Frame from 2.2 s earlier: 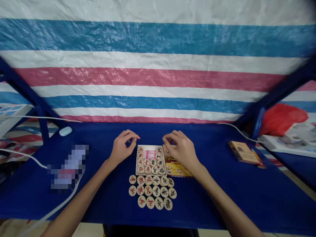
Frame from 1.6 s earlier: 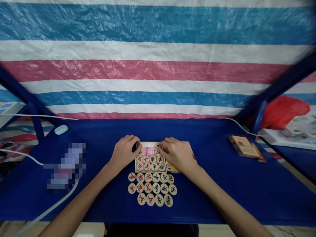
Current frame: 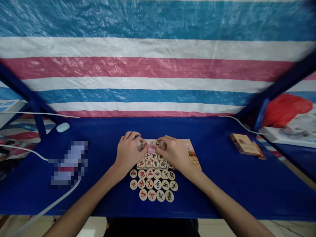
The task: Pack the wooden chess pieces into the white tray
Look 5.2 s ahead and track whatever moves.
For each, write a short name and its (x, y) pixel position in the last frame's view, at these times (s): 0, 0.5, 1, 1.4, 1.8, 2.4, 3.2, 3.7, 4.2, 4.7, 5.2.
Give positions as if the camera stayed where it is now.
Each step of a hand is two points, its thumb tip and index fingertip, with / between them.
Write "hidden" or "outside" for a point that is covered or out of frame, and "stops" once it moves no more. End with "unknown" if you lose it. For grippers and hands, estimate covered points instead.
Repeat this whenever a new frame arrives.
round wooden chess piece with red character: (141, 145) (130, 172) (133, 173) stops
round wooden chess piece with black character: (160, 144) (177, 174) (174, 175) stops
round wooden chess piece with red character: (142, 150) (142, 150) (142, 150) (142, 150) (142, 150) (142, 150) (142, 150) (142, 150) (142, 149) (141, 147) (145, 183)
round wooden chess piece with black character: (159, 150) (159, 150) (159, 150) (159, 150) (159, 150) (159, 150) (159, 150) (160, 150) (159, 149) (158, 147) (164, 181)
left hand: (145, 145)/(143, 144) (128, 176)/(128, 170) (130, 177)/(132, 169) (130, 178)/(133, 169) (129, 176)/(132, 169) (126, 174)/(129, 168) (140, 142)/(143, 142) (142, 147)/(142, 147) (143, 148)/(143, 147) (144, 148)/(142, 147) (143, 185)/(147, 178)
right hand: (156, 144)/(158, 143) (181, 182)/(180, 171) (177, 181)/(175, 171) (179, 181)/(175, 171) (182, 180)/(176, 171) (188, 182)/(182, 173) (160, 145)/(159, 146) (159, 150)/(159, 149) (159, 150)/(158, 146) (158, 148)/(159, 145) (168, 189)/(164, 178)

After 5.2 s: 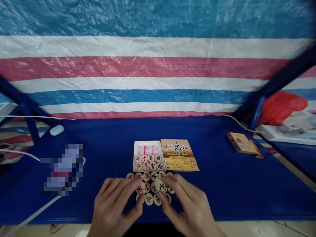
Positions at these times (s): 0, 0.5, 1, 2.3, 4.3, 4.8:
round wooden chess piece with red character: (144, 158) (144, 158) (144, 158) (131, 194) (139, 188) (139, 188)
round wooden chess piece with black character: (151, 158) (151, 158) (151, 158) (169, 190) (164, 188) (164, 188)
left hand: (138, 190)/(143, 183) (143, 194)/(149, 185) (135, 163)/(139, 160) (127, 203)/(132, 188) (108, 180)/(112, 177) (116, 175)/(118, 173)
right hand: (165, 193)/(160, 182) (161, 197)/(154, 184) (166, 167)/(162, 163) (174, 198)/(171, 185) unknown

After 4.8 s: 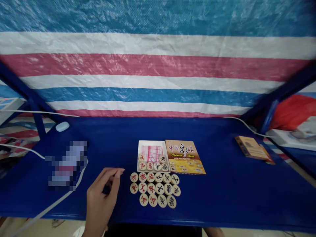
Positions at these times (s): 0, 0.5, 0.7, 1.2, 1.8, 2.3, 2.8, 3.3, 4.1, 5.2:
round wooden chess piece with red character: (142, 157) (142, 157) (142, 157) (142, 158) (142, 156) (142, 155) (145, 150) (145, 171) (151, 179) (135, 189)
round wooden chess piece with black character: (163, 159) (163, 159) (163, 159) (163, 158) (163, 156) (162, 155) (159, 151) (166, 172) (164, 178) (178, 191)
left hand: (120, 174)/(123, 171) (140, 150)/(142, 151) (143, 152)/(143, 152) (142, 157)/(143, 156) (144, 155)/(143, 153) (145, 157)/(143, 152) (146, 153)/(148, 147) (143, 176)/(145, 165) (147, 184)/(150, 175) (131, 195)/(131, 182)

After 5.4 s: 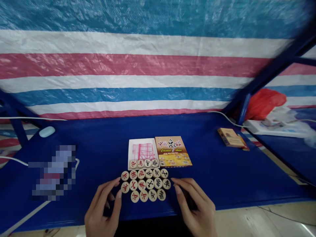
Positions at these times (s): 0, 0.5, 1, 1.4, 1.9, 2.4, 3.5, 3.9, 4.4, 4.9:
round wooden chess piece with red character: (140, 164) (140, 164) (139, 159) (140, 155) (134, 181) (140, 187) (141, 186) (135, 198) (143, 198) (144, 197)
round wooden chess piece with black character: (148, 163) (148, 163) (147, 159) (148, 155) (156, 181) (152, 186) (151, 183) (159, 194) (153, 196) (153, 195)
left hand: (118, 192)/(119, 181) (134, 162)/(136, 158) (140, 162)/(139, 156) (140, 158)/(140, 153) (131, 186)/(134, 175) (138, 191)/(141, 181) (138, 188)/(141, 180) (131, 202)/(134, 193) (137, 204)/(142, 197) (134, 202)/(140, 197)
right hand: (180, 191)/(174, 182) (155, 160)/(153, 157) (149, 162)/(148, 157) (149, 158)/(149, 152) (159, 188)/(156, 175) (155, 193)/(154, 181) (153, 190)/(151, 177) (163, 199)/(160, 187) (161, 205)/(156, 191) (168, 203)/(163, 186)

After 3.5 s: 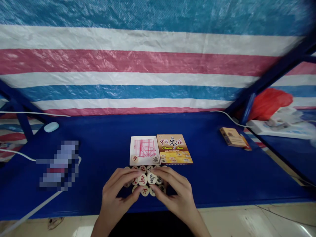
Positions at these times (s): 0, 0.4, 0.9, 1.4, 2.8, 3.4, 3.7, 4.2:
round wooden chess piece with red character: (142, 180) (137, 192) (144, 192) stops
round wooden chess piece with black character: (152, 178) (159, 188) (154, 190) stops
round wooden chess piece with red character: (134, 159) (134, 159) (134, 159) (134, 159) (138, 152) (130, 158) (137, 169) (142, 175)
round wooden chess piece with black character: (156, 159) (156, 159) (156, 159) (156, 159) (154, 154) (160, 152) (158, 167) (152, 174)
left hand: (139, 182)/(142, 175) (132, 195)/(136, 187) (138, 198)/(143, 191) (135, 196)/(141, 191) (138, 156)/(137, 152) (130, 164)/(131, 154) (136, 175)/(137, 164) (142, 180)/(142, 169)
right hand: (154, 185)/(152, 172) (163, 194)/(161, 182) (162, 199)/(157, 186) (168, 197)/(164, 182) (154, 156)/(155, 153) (161, 158)/(158, 149) (159, 174)/(157, 161) (153, 181)/(151, 169)

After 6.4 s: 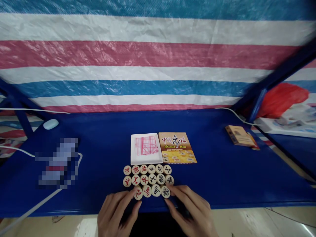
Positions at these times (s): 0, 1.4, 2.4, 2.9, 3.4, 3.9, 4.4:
folded white chessboard sheet with red lines: (146, 145) (145, 146) (145, 145) (148, 151) (148, 151) (147, 149) (146, 155)
left hand: (133, 199)/(137, 190) (130, 137)/(133, 136) (136, 140)/(134, 146) (136, 147)/(133, 154) (136, 147)/(131, 156) (135, 145)/(134, 154) (131, 142)/(138, 146)
right hand: (173, 200)/(169, 189) (152, 143)/(151, 142) (156, 144)/(159, 147) (159, 146)/(163, 153) (158, 146)/(161, 152) (158, 144)/(160, 151) (159, 146)/(157, 146)

